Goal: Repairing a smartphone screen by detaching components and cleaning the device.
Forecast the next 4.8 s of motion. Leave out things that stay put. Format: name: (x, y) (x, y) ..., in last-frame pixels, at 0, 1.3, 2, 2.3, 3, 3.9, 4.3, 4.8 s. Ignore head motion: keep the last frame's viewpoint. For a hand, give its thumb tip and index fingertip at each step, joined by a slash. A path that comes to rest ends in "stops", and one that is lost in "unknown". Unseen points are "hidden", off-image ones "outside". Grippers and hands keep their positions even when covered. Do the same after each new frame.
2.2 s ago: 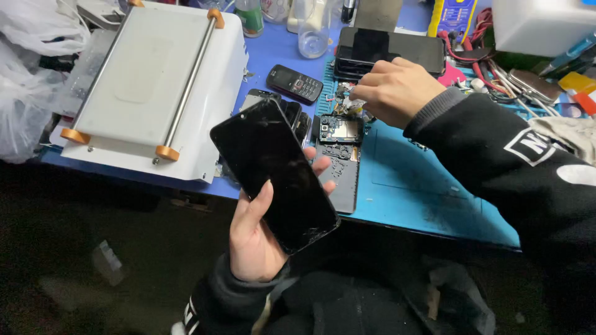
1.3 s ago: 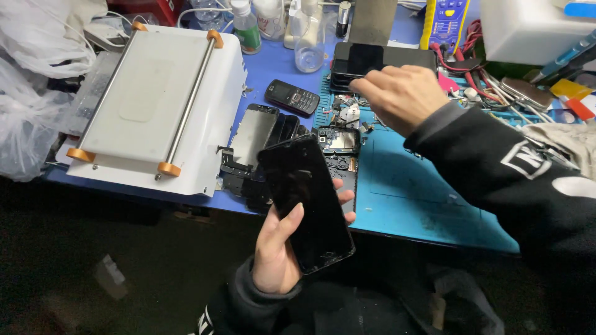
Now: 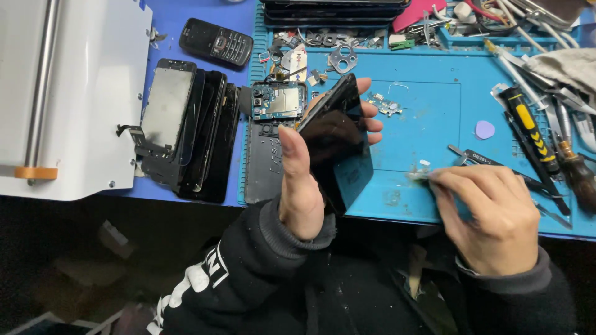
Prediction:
black smartphone with cracked screen: (335, 145) (341, 158) (347, 158) (349, 159) (350, 160) (358, 163) stops
small metal blade with yellow tape: (420, 176) (422, 138) (398, 117) (399, 115) (396, 117) (398, 115) (400, 121) (402, 133)
left hand: (275, 131)/(361, 96) (271, 138)/(351, 120) (296, 136)/(363, 119) (301, 140)/(369, 122) (305, 142)/(372, 117) (310, 147)/(372, 111) (313, 147)/(377, 112) (320, 148)/(381, 113)
right hand: (441, 186)/(440, 173) (427, 146)/(425, 148) (394, 121)/(404, 115) (394, 119)/(407, 116) (392, 122)/(403, 120) (393, 125)/(403, 117) (394, 128)/(404, 120) (399, 139)/(409, 133)

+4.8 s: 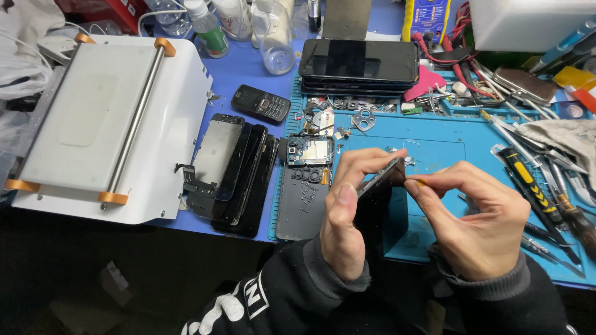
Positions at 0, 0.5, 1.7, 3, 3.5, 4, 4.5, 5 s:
black smartphone with cracked screen: (383, 205) (379, 198) (368, 196) (383, 201) (388, 201) stops
small metal blade with yellow tape: (415, 181) (411, 194) (410, 217) (414, 173) (418, 166) (424, 160) (423, 158) (422, 152)
left hand: (350, 190)/(397, 164) (339, 174)/(397, 156) (308, 175)/(357, 157) (327, 187)/(382, 168) (342, 188)/(390, 170) (352, 188)/(397, 169) (349, 192)/(400, 162) (348, 182)/(404, 155)
right hand: (412, 186)/(421, 182) (411, 200)/(417, 196) (411, 221)/(419, 220) (410, 174)/(417, 175) (413, 163)/(420, 168) (418, 158)/(428, 166) (417, 156)/(423, 156) (419, 158)/(426, 154)

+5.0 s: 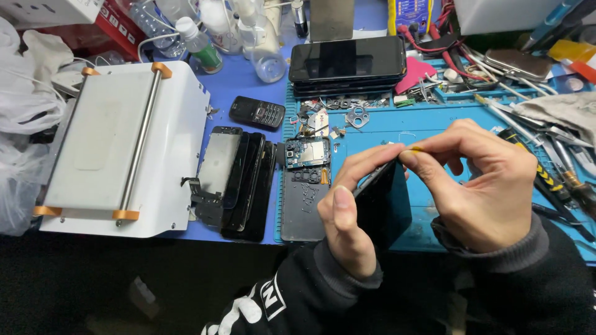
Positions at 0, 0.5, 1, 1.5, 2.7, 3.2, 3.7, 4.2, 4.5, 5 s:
black smartphone with cracked screen: (383, 202) (386, 206) (380, 202) (377, 199) (372, 191) (358, 197) (352, 194) (357, 192) stops
small metal blade with yellow tape: (413, 148) (417, 154) (411, 160) (409, 178) (418, 219) (444, 204) (437, 210) (419, 211) stops
left hand: (335, 186)/(393, 153) (341, 187)/(395, 159) (335, 182)/(392, 150) (327, 178)/(389, 147) (315, 174)/(366, 149) (289, 163)/(327, 141) (290, 166)/(320, 138) (297, 172)/(331, 147) (300, 173)/(332, 149) (304, 177)/(336, 154)
right hand: (410, 155)/(417, 149) (412, 162)/(422, 157) (409, 168)/(416, 165) (409, 184)/(416, 182) (421, 222)/(426, 217) (439, 212)/(441, 200) (440, 218)/(441, 208) (423, 217)/(424, 211) stops

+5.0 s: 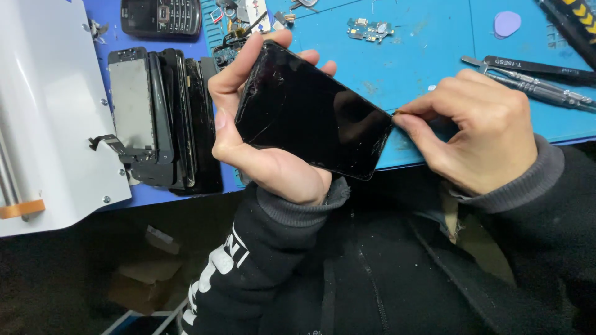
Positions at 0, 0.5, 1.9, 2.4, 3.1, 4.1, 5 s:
black smartphone with cracked screen: (312, 111) (307, 111) (314, 109) (319, 115) (314, 113) (318, 116) (325, 106)
small metal blade with yellow tape: (398, 114) (394, 107) (360, 68) (330, 30) (332, 16) (382, 86) (410, 109)
left hand: (218, 108)/(260, 54) (216, 106)/(251, 54) (226, 107)/(267, 52) (230, 105)/(279, 37) (230, 99)/(290, 38) (226, 96)/(282, 33) (235, 104)/(278, 43)
right hand: (403, 120)/(405, 112) (398, 113)/(404, 107) (357, 75)/(364, 70) (331, 42)/(336, 38) (332, 31)/(335, 23) (383, 95)/(391, 89) (411, 116)/(417, 107)

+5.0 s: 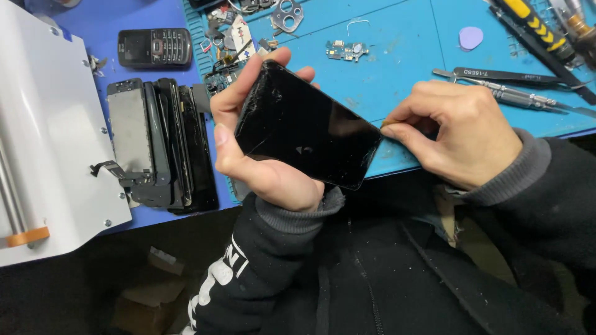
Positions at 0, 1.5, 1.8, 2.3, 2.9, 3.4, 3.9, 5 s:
black smartphone with cracked screen: (305, 126) (304, 132) (323, 116) (337, 134) (279, 118) (282, 122) (297, 126) (274, 110)
small metal blade with yellow tape: (386, 125) (387, 123) (389, 121) (376, 118) (395, 108) (396, 112) (400, 116) (401, 119)
left hand: (222, 128)/(260, 72) (211, 140)/(246, 86) (270, 172)/(293, 58) (393, 157)/(344, 109) (218, 132)/(293, 63) (222, 135)/(296, 67) (239, 141)/(321, 82) (226, 156)/(311, 95)
right hand: (387, 132)/(392, 123) (391, 131)/(392, 123) (395, 128)/(397, 120) (382, 125)/(383, 114) (396, 114)/(398, 107) (395, 121)/(397, 111) (402, 122)/(405, 112) (401, 124)/(404, 123)

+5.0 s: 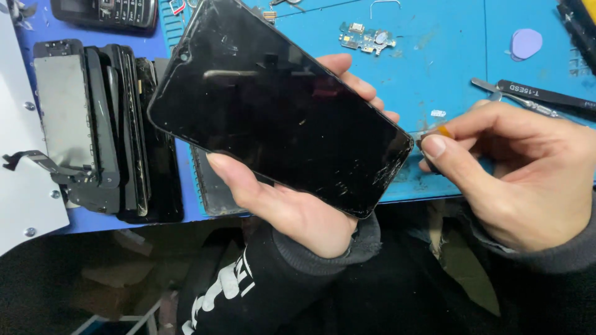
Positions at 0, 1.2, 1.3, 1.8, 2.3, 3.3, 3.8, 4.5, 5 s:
black smartphone with cracked screen: (279, 107) (285, 116) (287, 112) (295, 113) (292, 112) (290, 114) (323, 170) (292, 105) (294, 107)
small metal blade with yellow tape: (434, 133) (433, 135) (434, 136) (436, 143) (426, 147) (432, 135) (419, 142) (428, 123) (423, 139)
left hand: (208, 162)/(333, 92) (220, 188)/(337, 101) (215, 172)/(329, 90) (220, 174)/(348, 104) (220, 162)/(342, 99) (220, 157)/(331, 93) (394, 145)/(397, 116) (222, 152)/(340, 86) (221, 139)/(340, 89)
right hand: (434, 140)/(437, 138) (431, 142)/(434, 137) (432, 145)/(434, 139) (433, 151)/(434, 145) (432, 145)/(431, 139) (435, 137)/(432, 139) (418, 146)/(424, 141) (427, 132)/(429, 128) (432, 136)/(434, 128)

